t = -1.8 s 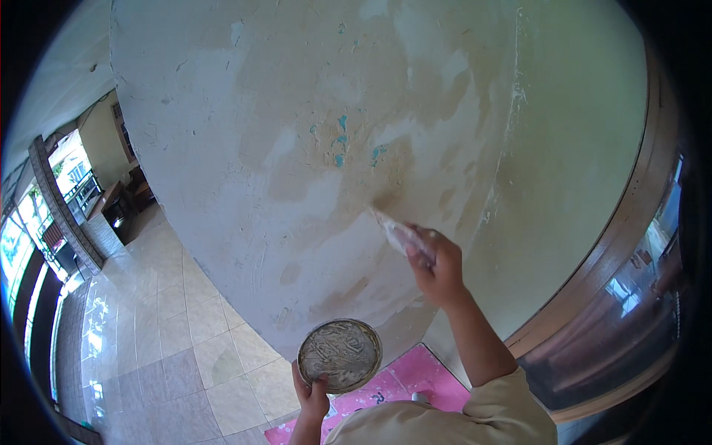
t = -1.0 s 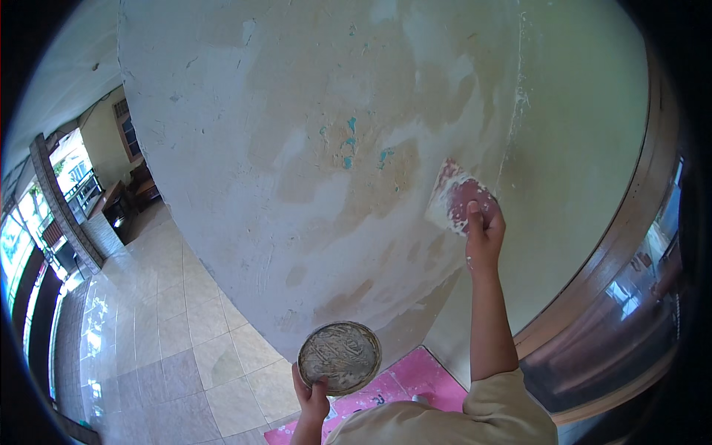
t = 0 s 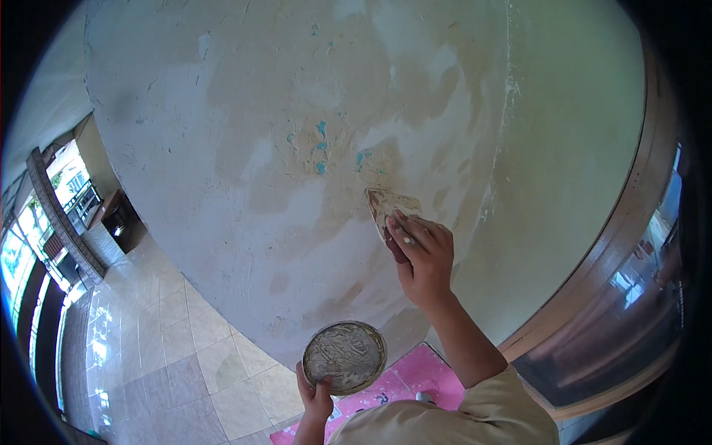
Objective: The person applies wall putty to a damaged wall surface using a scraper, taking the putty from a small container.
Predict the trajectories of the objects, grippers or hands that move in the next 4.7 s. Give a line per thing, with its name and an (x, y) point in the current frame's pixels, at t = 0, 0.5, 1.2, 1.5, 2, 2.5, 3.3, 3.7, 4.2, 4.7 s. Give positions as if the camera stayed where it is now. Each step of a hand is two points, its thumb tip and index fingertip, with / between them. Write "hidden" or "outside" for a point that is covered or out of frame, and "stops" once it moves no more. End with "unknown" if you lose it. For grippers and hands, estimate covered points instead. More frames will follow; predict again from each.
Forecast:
red putty scraper: (392, 217) (389, 217) (433, 218) (461, 211) (382, 96) (339, 110) (402, 143) (368, 180) (365, 189) (379, 209)
round putty container: (344, 358) (347, 358) (365, 344) (377, 336) (386, 337) (367, 350) (361, 355) stops
left hand: (326, 378)/(315, 359) (329, 377)/(316, 358) (349, 368)/(333, 348) (361, 359)/(344, 341) (369, 362)/(354, 344) (351, 373)/(337, 355) (344, 373)/(333, 355) stops
right hand: (396, 252)/(387, 222) (401, 247)/(389, 225) (443, 228)/(443, 214) (470, 215)/(468, 206) (411, 91)/(399, 74) (371, 93)/(356, 72) (417, 176)/(405, 152) (387, 204)/(369, 185) (379, 220)/(362, 207) (394, 238)/(378, 229)

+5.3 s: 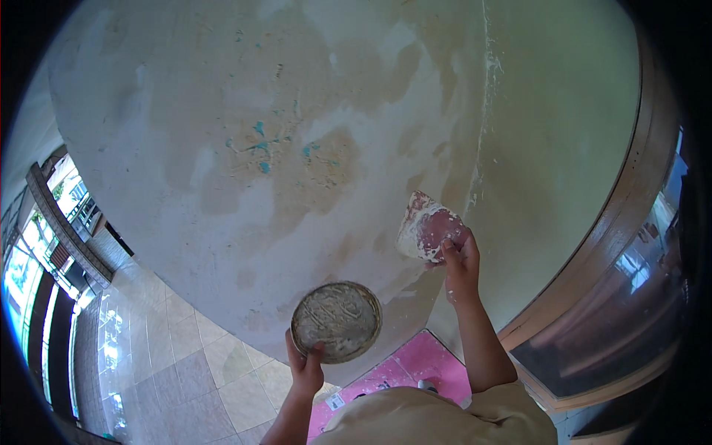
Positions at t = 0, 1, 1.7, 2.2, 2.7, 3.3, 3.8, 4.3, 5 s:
red putty scraper: (429, 229) (398, 295) (429, 282) (439, 306) (410, 322) (406, 321) (407, 319) (393, 329) (334, 149)
round putty container: (336, 323) (338, 313) (342, 312) (340, 311) (339, 315) (345, 323) (362, 325) (367, 317) (296, 352)
left hand: (318, 346)/(301, 323) (321, 345)/(299, 319) (325, 342)/(303, 317) (324, 343)/(298, 319) (331, 349)/(301, 330) (338, 357)/(311, 343) (356, 358)/(332, 339) (351, 349)/(336, 325) (284, 377)/(262, 350)
right hand: (445, 240)/(443, 224) (422, 307)/(414, 297) (434, 296)/(427, 283) (460, 304)/(454, 290) (433, 319)/(428, 300) (430, 318)/(424, 296) (430, 318)/(425, 300) (417, 326)/(416, 307) (374, 199)/(347, 177)

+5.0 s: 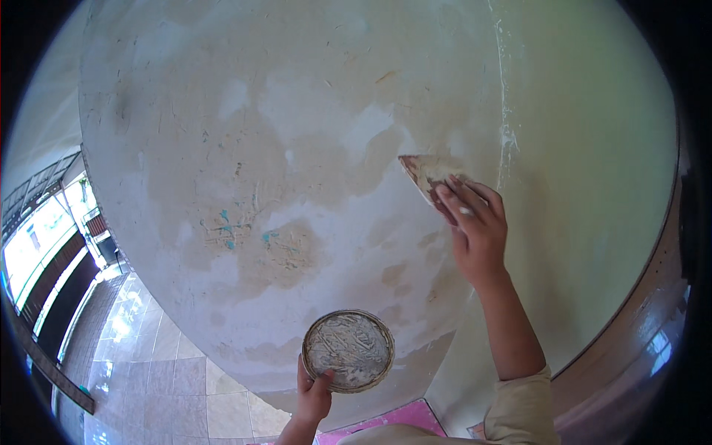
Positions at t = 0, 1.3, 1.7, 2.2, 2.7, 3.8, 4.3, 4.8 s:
red putty scraper: (432, 180) (379, 284) (369, 239) (375, 249) (389, 235) (379, 243) (376, 249) (370, 248)
round putty container: (348, 352) (333, 360) stops
left hand: (331, 373)/(316, 346) (314, 379)/(304, 354) stops
right hand: (452, 221)/(440, 200) (384, 309)/(375, 290) (374, 281)/(362, 252) (383, 285)/(370, 257) (388, 274)/(378, 246) (384, 278)/(370, 254) (381, 281)/(366, 261) (374, 276)/(356, 257)

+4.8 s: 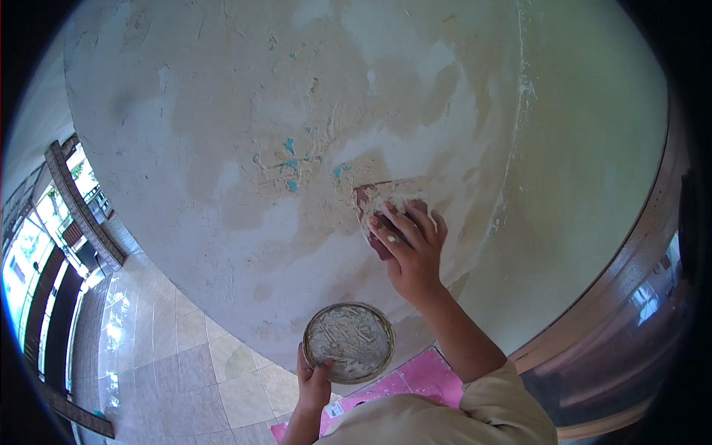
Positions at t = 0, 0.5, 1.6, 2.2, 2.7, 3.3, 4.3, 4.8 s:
red putty scraper: (384, 209) (374, 216) (366, 216) (364, 229) (362, 237) (362, 239) (367, 239) (398, 234)
right hand: (390, 241)/(370, 222) (379, 246)/(358, 230) (371, 250)/(349, 235) (374, 259)/(350, 246) (371, 267)/(348, 250) (368, 270)/(345, 253) (366, 270)/(350, 253) (391, 264)/(389, 240)

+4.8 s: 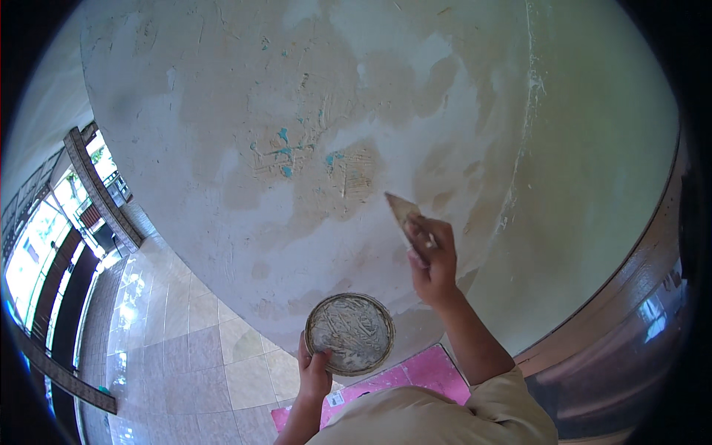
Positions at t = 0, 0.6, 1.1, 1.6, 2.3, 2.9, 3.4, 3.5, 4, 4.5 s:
red putty scraper: (407, 222) (375, 181) (387, 182) (392, 207) (368, 191) (354, 189) (352, 184) (358, 175) (355, 171) (352, 167)
right hand: (399, 253)/(397, 227) (380, 223)/(357, 194) (400, 214)/(389, 187) (403, 215)/(409, 188) (377, 193)/(389, 156) (363, 188)/(374, 153) (363, 183)/(372, 147) (364, 177)/(373, 142) (360, 171)/(371, 135) (359, 161)/(368, 125)

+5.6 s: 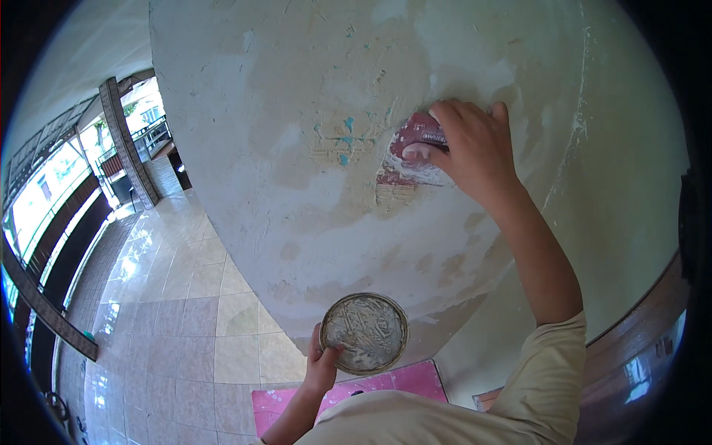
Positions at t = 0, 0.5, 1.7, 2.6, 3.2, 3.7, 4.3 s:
red putty scraper: (412, 154) (411, 152) (407, 154) (412, 145) (414, 143) (413, 139) (461, 146)
right hand: (413, 156)/(433, 121) (413, 153)/(432, 118) (412, 147)/(437, 118) (413, 141)/(437, 109) (416, 138)/(443, 111) (413, 134)/(440, 104) (457, 145)/(487, 128)

